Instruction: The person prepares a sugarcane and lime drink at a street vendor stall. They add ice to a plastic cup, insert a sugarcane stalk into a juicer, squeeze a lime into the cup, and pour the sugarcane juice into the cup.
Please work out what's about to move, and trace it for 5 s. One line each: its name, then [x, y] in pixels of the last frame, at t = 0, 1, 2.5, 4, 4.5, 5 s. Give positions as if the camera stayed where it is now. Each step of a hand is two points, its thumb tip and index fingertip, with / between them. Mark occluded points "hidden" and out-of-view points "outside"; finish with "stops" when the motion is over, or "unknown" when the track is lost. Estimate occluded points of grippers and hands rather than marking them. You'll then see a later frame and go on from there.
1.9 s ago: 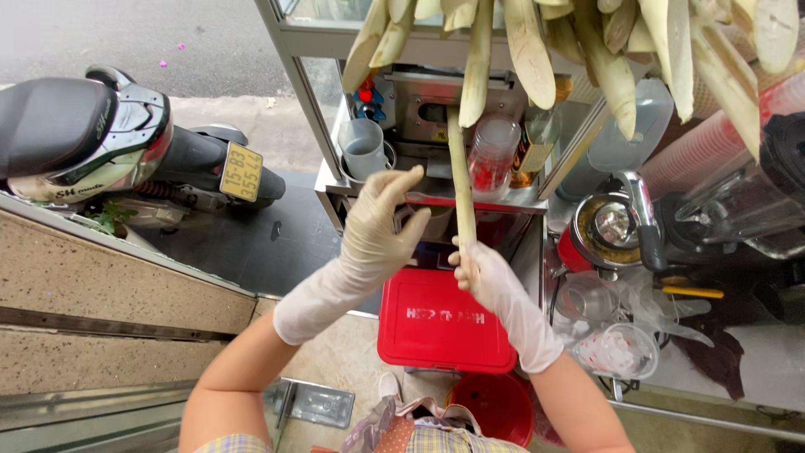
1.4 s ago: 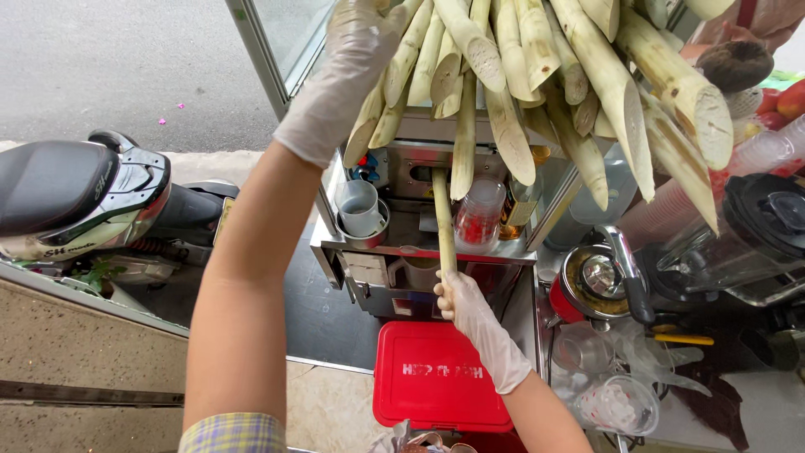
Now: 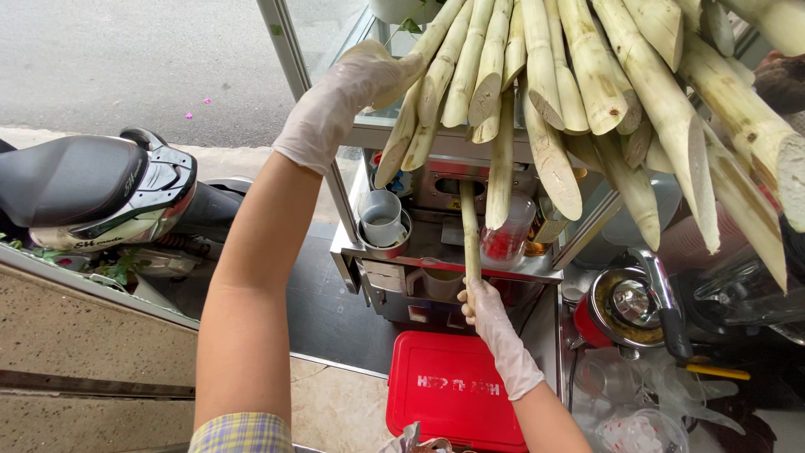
peeled sugarcane stalk with pointed tip: [430, 40] [544, 55] [566, 62] hidden hidden hidden
yellow-handled knife: [698, 367] [698, 367] [698, 367] [680, 373] outside [436, 329]
small translucent measuring jug: [381, 218] [381, 218] [381, 218] [381, 218] [346, 233] [368, 287]
left hand: [416, 70]/[390, 84] [568, 47]/[543, 66] [465, 103]/[441, 94] outside/[477, 438] [351, 258]/[331, 229] [362, 311]/[361, 304]
right hand: [474, 276]/[465, 283] [478, 261]/[468, 273] [482, 248]/[477, 258] [714, 384]/[714, 386] outside [399, 341]/[404, 330]

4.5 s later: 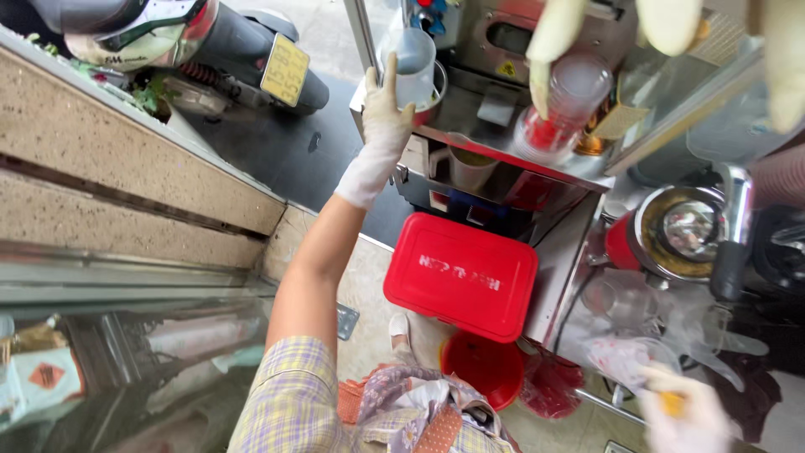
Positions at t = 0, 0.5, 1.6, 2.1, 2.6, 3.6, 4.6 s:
yellow-handled knife: [672, 400] [476, 193] [477, 179] [407, 53] [545, 296] outside outside
small translucent measuring jug: [410, 65] [426, 136] [459, 124] [395, 40] [435, 63] hidden hidden
small green lime: hidden hidden hidden [369, 184] [522, 279] outside outside
left hand: [411, 106]/[394, 62] [411, 165]/[411, 157] [425, 90]/[424, 79] [366, 190]/[370, 174] [515, 283]/[529, 272] outside outside
right hand: [637, 394]/[650, 389] [444, 209]/[452, 199] [467, 172]/[469, 172] [402, 98]/[423, 79] [529, 325]/[549, 294] outside outside

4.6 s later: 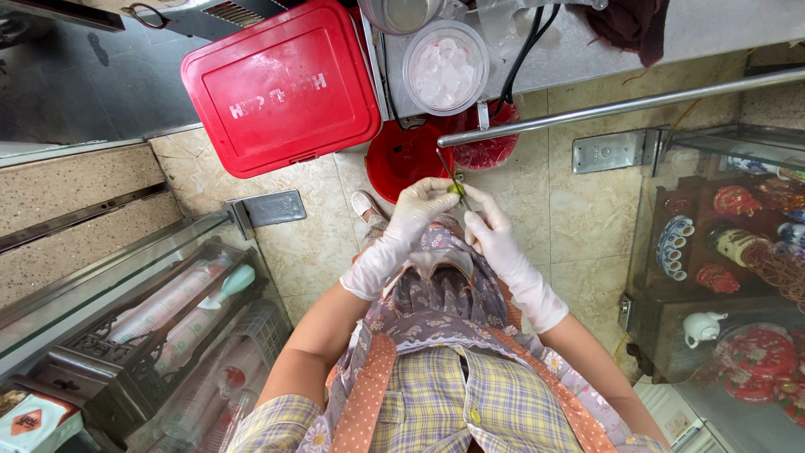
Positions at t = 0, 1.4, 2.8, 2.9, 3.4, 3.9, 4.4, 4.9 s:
yellow-handled knife: [464, 205] hidden outside stops
small green lime: [455, 190] hidden [368, 137] [367, 133] [382, 184] [439, 93] [450, 75] hidden
small metal strainer: hidden hidden [466, 116] [459, 96] [423, 100] [416, 109] [437, 88] [449, 91]
left hand: [454, 200]/[454, 190] [422, 135]/[410, 142] [376, 112]/[401, 115] [370, 108]/[396, 110] [347, 143]/[409, 140] [372, 134]/[339, 74] [379, 140]/[376, 110] [388, 144]/[383, 114]
right hand: [467, 215]/[464, 192] outside [474, 201]/[471, 180] [464, 204]/[461, 183] [397, 198]/[382, 172] [440, 108]/[431, 86] [435, 76]/[457, 66] [442, 61]/[471, 61]

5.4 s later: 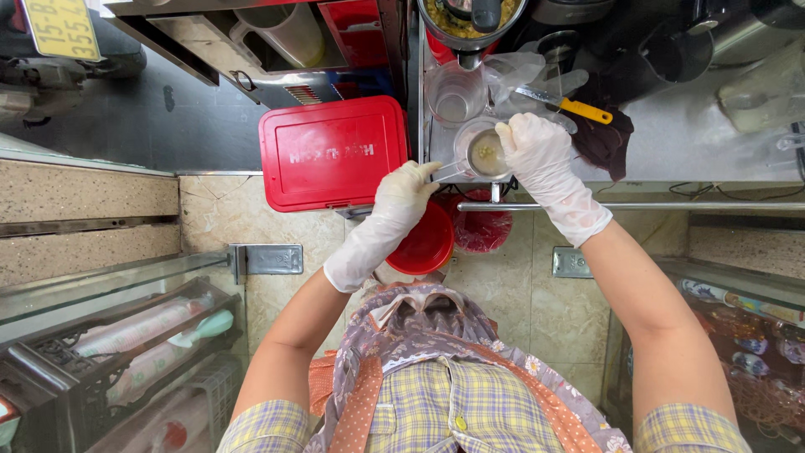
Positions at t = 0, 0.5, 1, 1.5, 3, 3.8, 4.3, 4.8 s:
small metal strainer: [489, 154] [484, 156] [479, 192] [453, 225] [389, 206] hidden hidden hidden
clear plastic cup with ice: [479, 150] [479, 150] [479, 150] [479, 150] [479, 150] [465, 175] [372, 188] [330, 160]
left hand: [431, 181]/[434, 159] [427, 185]/[429, 164] [422, 236]/[422, 210] [371, 286]/[346, 255] [329, 304]/[314, 288] [302, 264]/[277, 247] [193, 54]/[175, 26] outside
right hand: [499, 126]/[516, 134] [490, 134]/[506, 141] [464, 222]/[461, 200] [459, 228]/[457, 225] [409, 195]/[407, 195] [468, 195]/[483, 180] [378, 201]/[381, 186] [327, 162]/[349, 148]

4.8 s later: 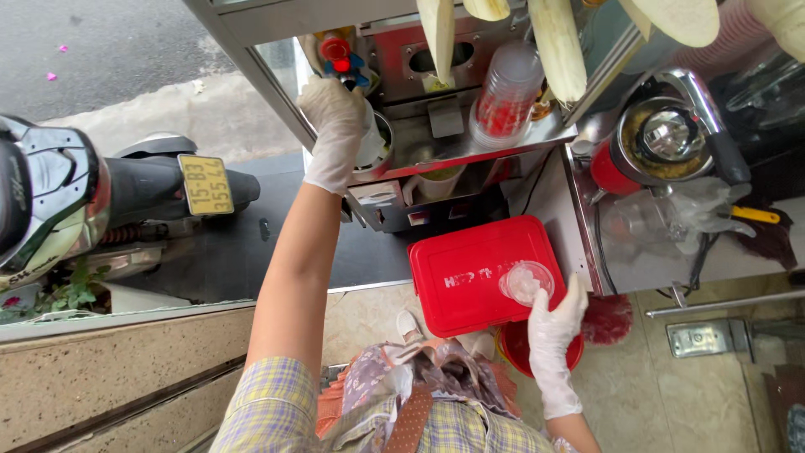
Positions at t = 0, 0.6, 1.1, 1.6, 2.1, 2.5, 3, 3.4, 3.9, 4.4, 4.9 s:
large translucent pitcher: [436, 182] [436, 182] [436, 182] [436, 182] [436, 182] hidden hidden hidden hidden hidden [425, 216]
left hand: [360, 86]/[332, 89] [335, 60]/[315, 67] [345, 39]/[326, 47] [341, 53]/[316, 60] [350, 81]/[316, 68] [457, 161]/[462, 158] [440, 166]/[444, 156] [463, 165]/[464, 148] [443, 147]/[448, 131] [442, 156]/[449, 136] [405, 143]/[410, 121]
right hand: [539, 289]/[571, 275] [487, 289]/[484, 267] [516, 291]/[510, 276] [454, 270]/[449, 259] [447, 264]/[443, 253] [413, 203]/[412, 204] [390, 166]/[392, 158] [412, 178]/[415, 177] [418, 190]/[413, 189] [417, 193]/[412, 192] [432, 260]/[425, 267]

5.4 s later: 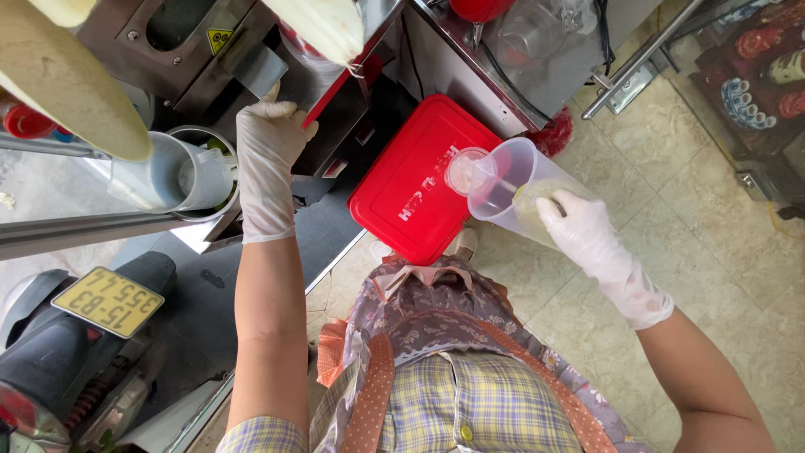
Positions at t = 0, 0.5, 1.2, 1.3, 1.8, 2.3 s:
large translucent pitcher: [528, 193] [532, 193] [546, 185] [549, 183] [561, 179] [556, 178]
right hand: [542, 199]/[546, 198] [537, 193]/[553, 194] [533, 190]/[551, 184] [530, 191]/[549, 185] [522, 194]/[549, 193] [512, 203]/[533, 200]

